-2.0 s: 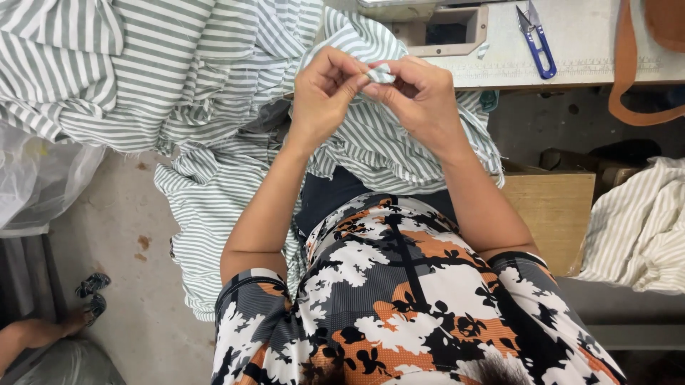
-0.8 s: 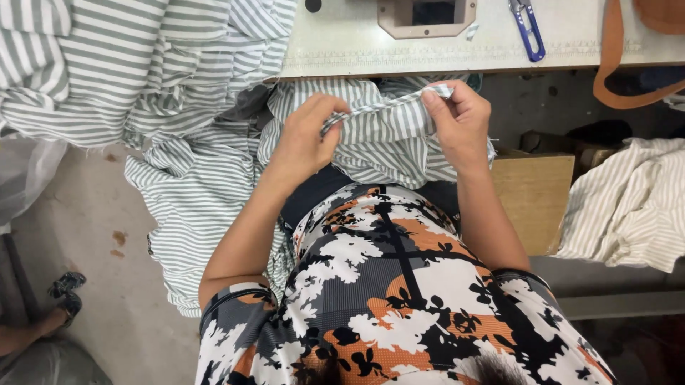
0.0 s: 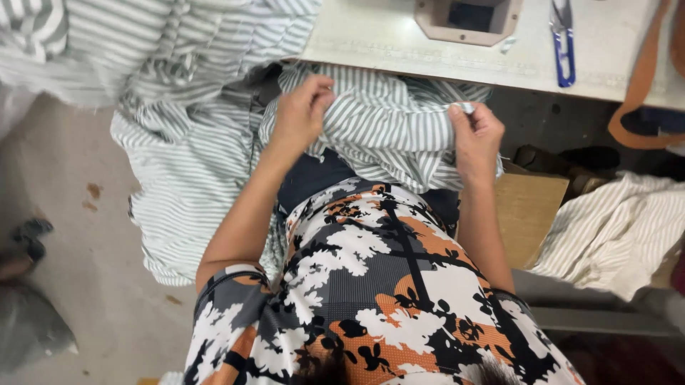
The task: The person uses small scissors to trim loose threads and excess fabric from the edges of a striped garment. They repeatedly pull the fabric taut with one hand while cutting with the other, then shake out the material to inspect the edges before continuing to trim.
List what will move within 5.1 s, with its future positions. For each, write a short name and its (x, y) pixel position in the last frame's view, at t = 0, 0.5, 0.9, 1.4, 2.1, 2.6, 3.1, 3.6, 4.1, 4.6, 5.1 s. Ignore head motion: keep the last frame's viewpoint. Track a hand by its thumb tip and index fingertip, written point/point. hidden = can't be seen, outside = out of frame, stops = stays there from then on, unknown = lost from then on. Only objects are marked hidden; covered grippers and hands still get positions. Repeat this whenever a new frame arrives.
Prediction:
green and white striped garment: (391, 128) (371, 130) (370, 120) (364, 124) (369, 144) (304, 194) (360, 163) (374, 155) (373, 139) (391, 139) (389, 130)
left hand: (331, 93)/(333, 84) (298, 145)/(294, 139) (298, 144)/(300, 141) (304, 150)/(311, 154) (345, 95)/(356, 103) (175, 231)/(227, 259) (8, 170)/outside (130, 102)/(143, 114) (163, 70)/(176, 76) (135, 113)/(159, 139) (123, 95)/(128, 105)
right hand: (455, 105)/(455, 103) (455, 89)/(456, 99) (468, 73)/(472, 92) (457, 83)/(465, 106) (412, 137)/(405, 140) (377, 143)/(373, 120) (503, 160)/(496, 162) (546, 147)/(548, 143) (366, 175)/(366, 166) (428, 131)/(431, 135) (436, 129)/(436, 148)

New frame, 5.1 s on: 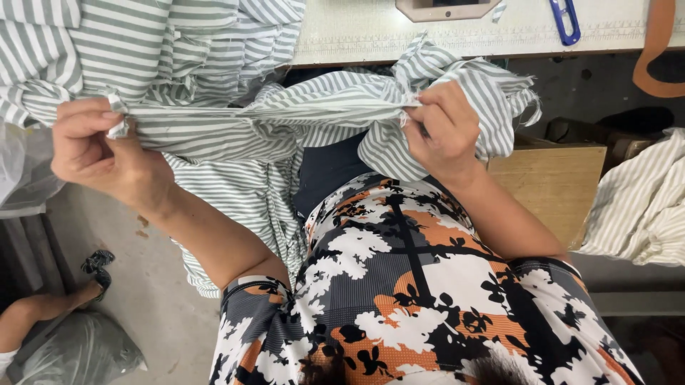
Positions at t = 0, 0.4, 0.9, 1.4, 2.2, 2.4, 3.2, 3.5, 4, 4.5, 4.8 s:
green and white striped garment: (364, 107) (361, 102) (356, 105) (368, 107) (361, 111) (359, 108) (379, 129) (387, 133) (382, 125) (389, 123) (391, 118)
left hand: (114, 109)/(120, 118) (133, 81)/(135, 87) (148, 72)/(151, 78) (246, 42)/(258, 41) (277, 24)/(282, 24) (280, 22)/(284, 20) (337, 64)/(332, 61) (362, 68)/(366, 62) (350, 123)/(354, 109) (330, 102)/(329, 95) (336, 83)/(339, 73)
right hand: (417, 100)/(419, 119) (424, 109)/(425, 130) (434, 111)/(434, 128) (440, 118)/(443, 121) (357, 84)/(365, 87) (366, 77)/(373, 87) (362, 110)/(379, 56) (352, 81)/(358, 64) (398, 87)/(406, 98) (430, 70)/(434, 85) (439, 70)/(445, 87)

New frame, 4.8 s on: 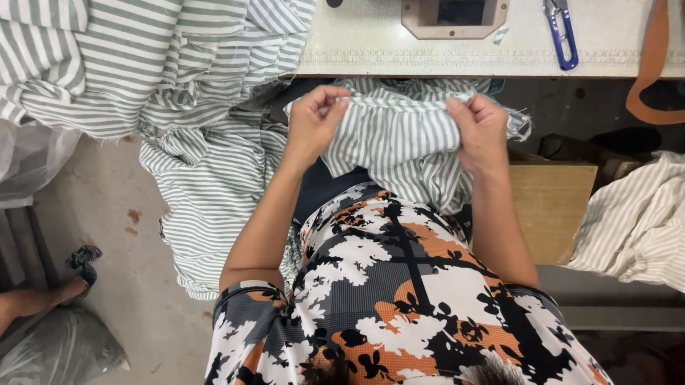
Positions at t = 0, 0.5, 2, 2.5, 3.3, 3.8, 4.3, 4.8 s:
green and white striped garment: (398, 139) (415, 130) (427, 125) (427, 121) (438, 114) (434, 116) (420, 126) (412, 123)
blue thread snips: (560, 31) (560, 31) (560, 31) (560, 31) (549, 21) (539, 63) (501, 41) (508, 38)
left hand: (346, 102)/(349, 92) (380, 71)/(375, 68) (383, 66)/(371, 67) (380, 69)/(373, 69) (458, 51)/(452, 40) (453, 47)/(447, 39) (452, 56)/(449, 55) (401, 74)/(386, 80)
right hand: (448, 95)/(452, 112) (488, 68)/(504, 97) (504, 70)/(506, 73) (498, 71)/(500, 82) (545, 28)/(559, 17) (549, 57)/(536, 57) (461, 44)/(460, 49) (466, 43)/(470, 55)

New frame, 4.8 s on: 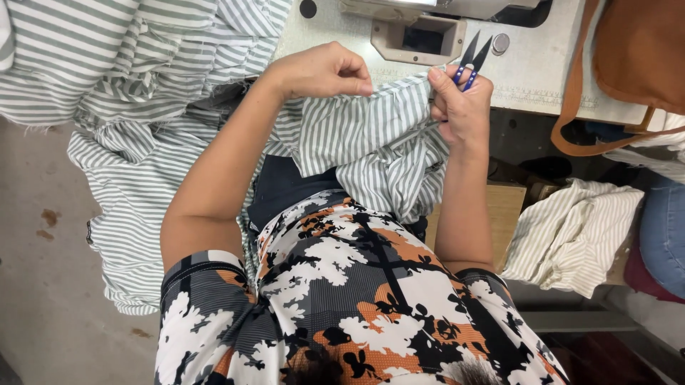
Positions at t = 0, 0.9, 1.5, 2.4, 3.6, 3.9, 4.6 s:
green and white striped garment: (380, 139) (369, 135) (373, 131) (393, 136) (393, 136) (391, 136) (398, 137)
blue thread snips: (467, 71) (470, 72) (468, 73) (457, 72) (421, 82) (414, 73) (418, 79)
left hand: (373, 91)/(357, 95) (327, 75)/(327, 67) (326, 72)/(325, 66) (411, 74)/(409, 72) (408, 68)/(406, 68) (411, 69)/(410, 71) (414, 73)/(412, 75)
right hand: (432, 71)/(435, 81) (437, 65)/(445, 80) (437, 68)/(443, 76) (429, 67)/(423, 75) (418, 87)/(413, 81) (419, 79)/(411, 87) (424, 84)/(416, 93)

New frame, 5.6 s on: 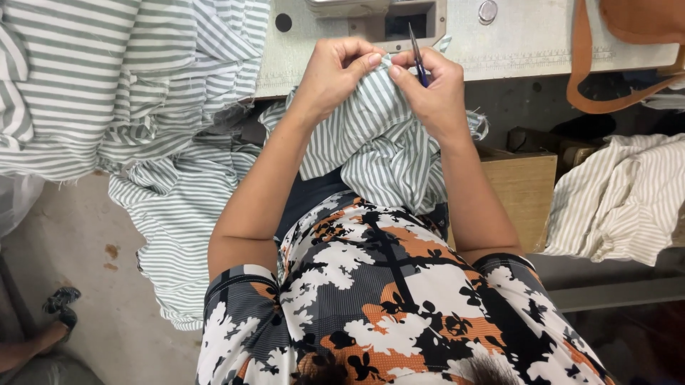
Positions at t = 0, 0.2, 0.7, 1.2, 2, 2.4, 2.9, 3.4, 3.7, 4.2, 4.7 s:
left hand: (381, 57)/(385, 60) (377, 59)/(377, 58) (383, 78)/(376, 64) (382, 73)/(377, 66) (377, 68)/(375, 70) (384, 71)/(381, 70) (377, 61)/(377, 68) (373, 58)/(376, 62) (376, 56)/(380, 58) (384, 68)/(382, 66) (381, 69)/(380, 67)

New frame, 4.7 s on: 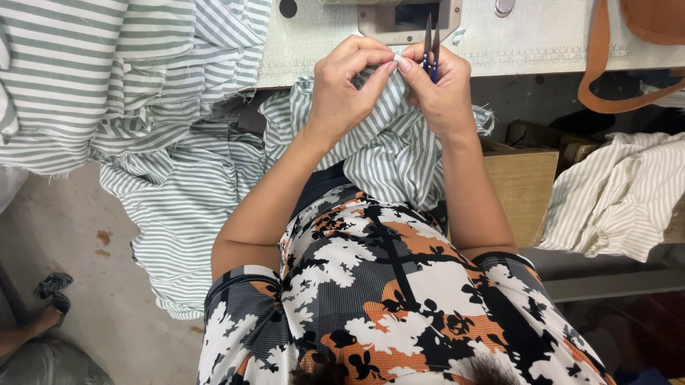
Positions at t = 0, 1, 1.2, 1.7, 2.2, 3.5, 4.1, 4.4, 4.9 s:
blue thread snips: (431, 57) (429, 56) (430, 57) (429, 61) (443, 59) (407, 87) (418, 67) (418, 68) (397, 86)
left hand: (395, 62)/(394, 60) (377, 71)/(379, 61) (380, 67)/(384, 62) (389, 64)/(385, 63) (387, 62)/(385, 55) (383, 63)/(385, 54) (385, 70)/(382, 66) (379, 65)/(380, 71) (379, 58)/(383, 64)
right hand: (402, 61)/(402, 63) (402, 61)/(403, 66) (401, 61)/(403, 64) (399, 63)/(403, 68) (416, 57)/(406, 61) (391, 85)/(386, 72) (393, 63)/(391, 65) (394, 65)/(393, 71) (392, 89)/(383, 75)

